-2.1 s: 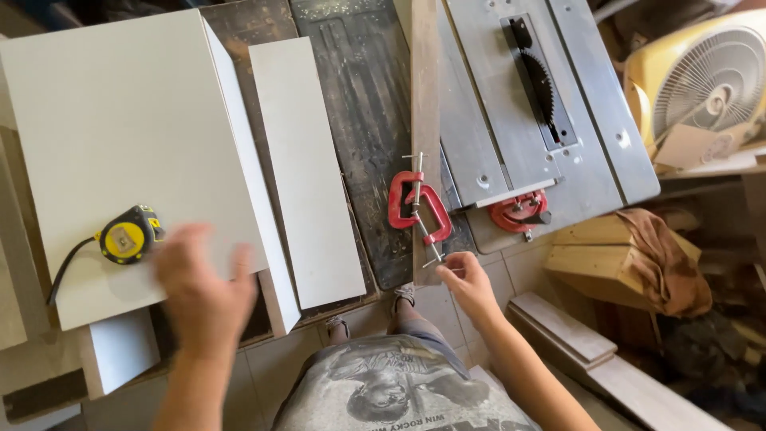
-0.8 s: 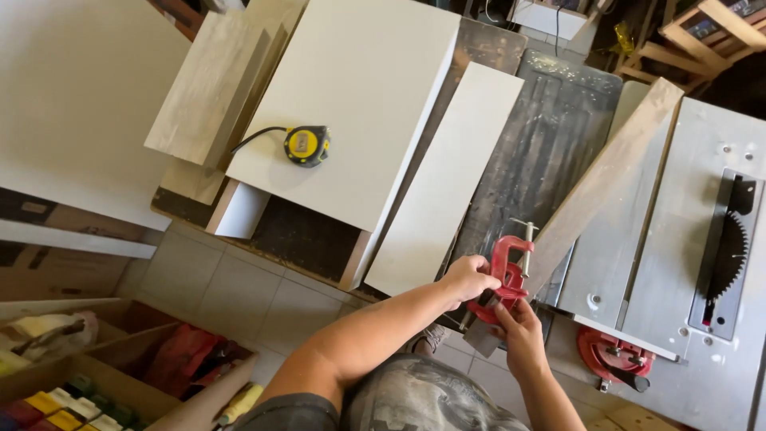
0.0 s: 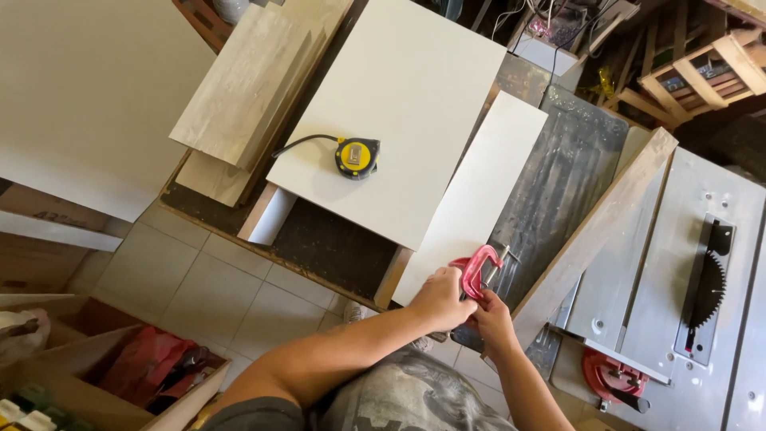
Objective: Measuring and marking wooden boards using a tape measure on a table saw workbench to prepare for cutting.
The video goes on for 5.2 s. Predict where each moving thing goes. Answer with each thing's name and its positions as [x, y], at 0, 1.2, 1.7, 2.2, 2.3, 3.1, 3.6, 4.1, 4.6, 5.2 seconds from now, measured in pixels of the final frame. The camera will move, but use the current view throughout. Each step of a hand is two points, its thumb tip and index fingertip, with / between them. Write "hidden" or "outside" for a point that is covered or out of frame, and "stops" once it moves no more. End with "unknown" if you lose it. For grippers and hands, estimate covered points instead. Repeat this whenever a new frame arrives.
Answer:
red C-clamp: [479, 266] [498, 280] stops
red C-clamp: [463, 273] [474, 288] stops
wide white panel: [389, 117] [387, 115] [380, 115] [383, 125] [383, 131] [384, 131] [368, 113] [369, 113] [374, 153] [384, 151]
narrow white board: [268, 215] [272, 210] [286, 215] [289, 217] [291, 219] [285, 232] stops
narrow white board: [393, 275] [393, 275] [393, 275] [393, 275] [393, 275] [393, 275] [398, 226] [372, 243] [366, 274] [366, 274]
left hand: [471, 302]/[461, 286] [258, 224]/[271, 231] [269, 228]/[281, 237] [283, 240]/[287, 247] [286, 243]/[289, 249] [339, 191]/[349, 198] [335, 164]/[341, 168] [339, 195]/[339, 187] [341, 223]/[337, 235] [313, 164]/[306, 153]
right hand: [467, 304]/[466, 294] [422, 210]/[432, 219] [378, 241]/[414, 193] [379, 238]/[412, 193] [378, 236]/[409, 194] [381, 243]/[400, 200] [320, 287]/[342, 287] [296, 280]/[304, 272] [396, 259]/[401, 268] [392, 256]/[400, 266]

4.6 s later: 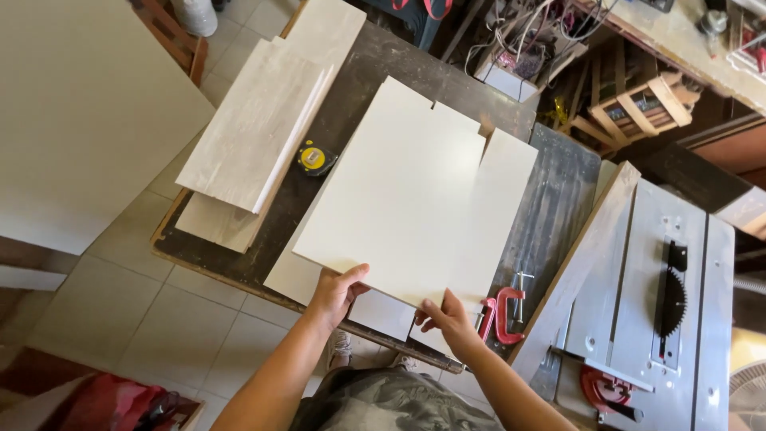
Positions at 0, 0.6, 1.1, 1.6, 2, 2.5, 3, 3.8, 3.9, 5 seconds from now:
yellow and black tape measure: [315, 158] [315, 158] [360, 193] [410, 233] [426, 263] [409, 260] [409, 260] [409, 260] [403, 262] hidden
red C-clamp: [486, 318] [486, 318] [486, 318] [486, 318] [486, 318] [482, 304] [495, 307] [504, 343] stops
long brown wooden strip: [572, 269] [572, 269] [572, 269] [572, 269] [572, 269] [588, 275] [582, 275] [411, 217] [391, 214] [378, 288]
left hand: [367, 268]/[363, 281] [330, 206]/[322, 194] [314, 164]/[318, 147] [419, 262]/[410, 223] [436, 290]/[437, 247] [500, 345]/[515, 329] [503, 342]/[505, 332] [395, 321]/[384, 287] [369, 317]/[360, 289] outside
right hand: [423, 301]/[426, 309] [413, 296]/[422, 305] [463, 373]/[465, 375] [466, 378]/[467, 380] [519, 389]/[517, 385] [551, 365]/[570, 346] [553, 305]/[574, 302] [409, 293]/[420, 245] [392, 289]/[396, 241] [448, 356]/[457, 320]

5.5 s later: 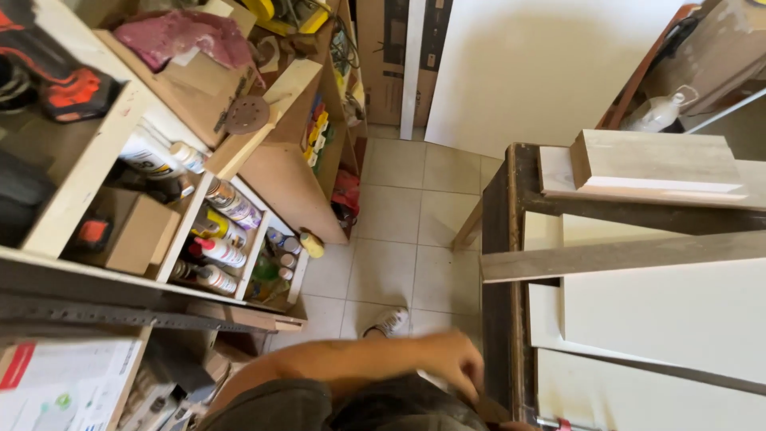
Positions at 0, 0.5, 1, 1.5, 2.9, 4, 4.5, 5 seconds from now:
yellow and black tape measure: hidden hidden [487, 410] outside outside outside outside outside
long white board: [658, 397] [658, 397] [658, 397] [658, 397] [680, 398] outside outside outside
left hand: [476, 401]/[477, 389] [396, 176]/[389, 170] [396, 234]/[389, 233] [448, 277]/[451, 275] [595, 354]/[571, 348] outside outside outside

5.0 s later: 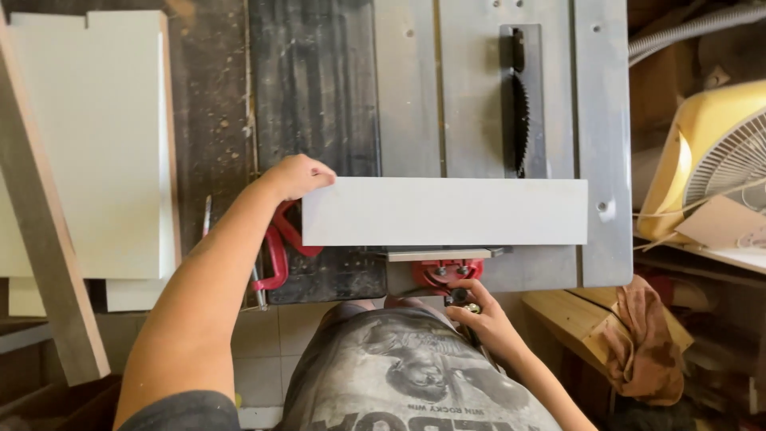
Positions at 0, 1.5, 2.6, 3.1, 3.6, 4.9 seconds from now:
yellow and black tape measure: [464, 304] [589, 268] [473, 331] [476, 349] [554, 281] [634, 284]
long white board: [444, 212] [445, 216] [447, 234] [447, 234] [462, 212] [472, 207]
thin gray pen: hidden hidden hidden hidden [436, 197] [449, 287]
left hand: [332, 177]/[336, 178] [317, 228]/[305, 217] [444, 353]/[425, 350] [395, 321]/[380, 319] [504, 199]/[492, 183] [438, 218]/[428, 216]
right hand: [449, 308]/[448, 288] [575, 240]/[596, 222] [466, 351]/[469, 328] [464, 331]/[472, 347] [573, 254]/[560, 259] [634, 263]/[616, 262]

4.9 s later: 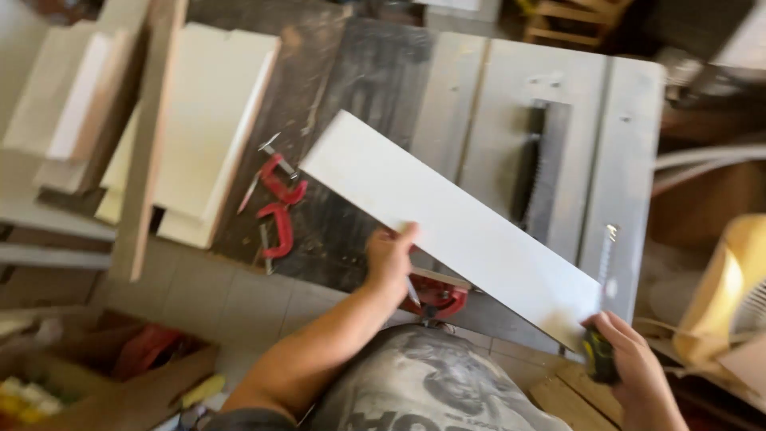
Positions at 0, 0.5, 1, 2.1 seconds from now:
yellow and black tape measure: [600, 356] [639, 330] [627, 324] [456, 297]
long white board: [452, 230] [483, 254] [484, 248] [415, 238]
thin gray pen: [410, 290] [432, 316] hidden [354, 241]
left hand: [417, 226]/[411, 224] [438, 260]/[437, 266] [348, 234]/[346, 229] [359, 249]/[358, 232]
right hand: [604, 334]/[586, 329] [613, 293]/[610, 312] [607, 288]/[603, 306] [429, 265]/[443, 279]

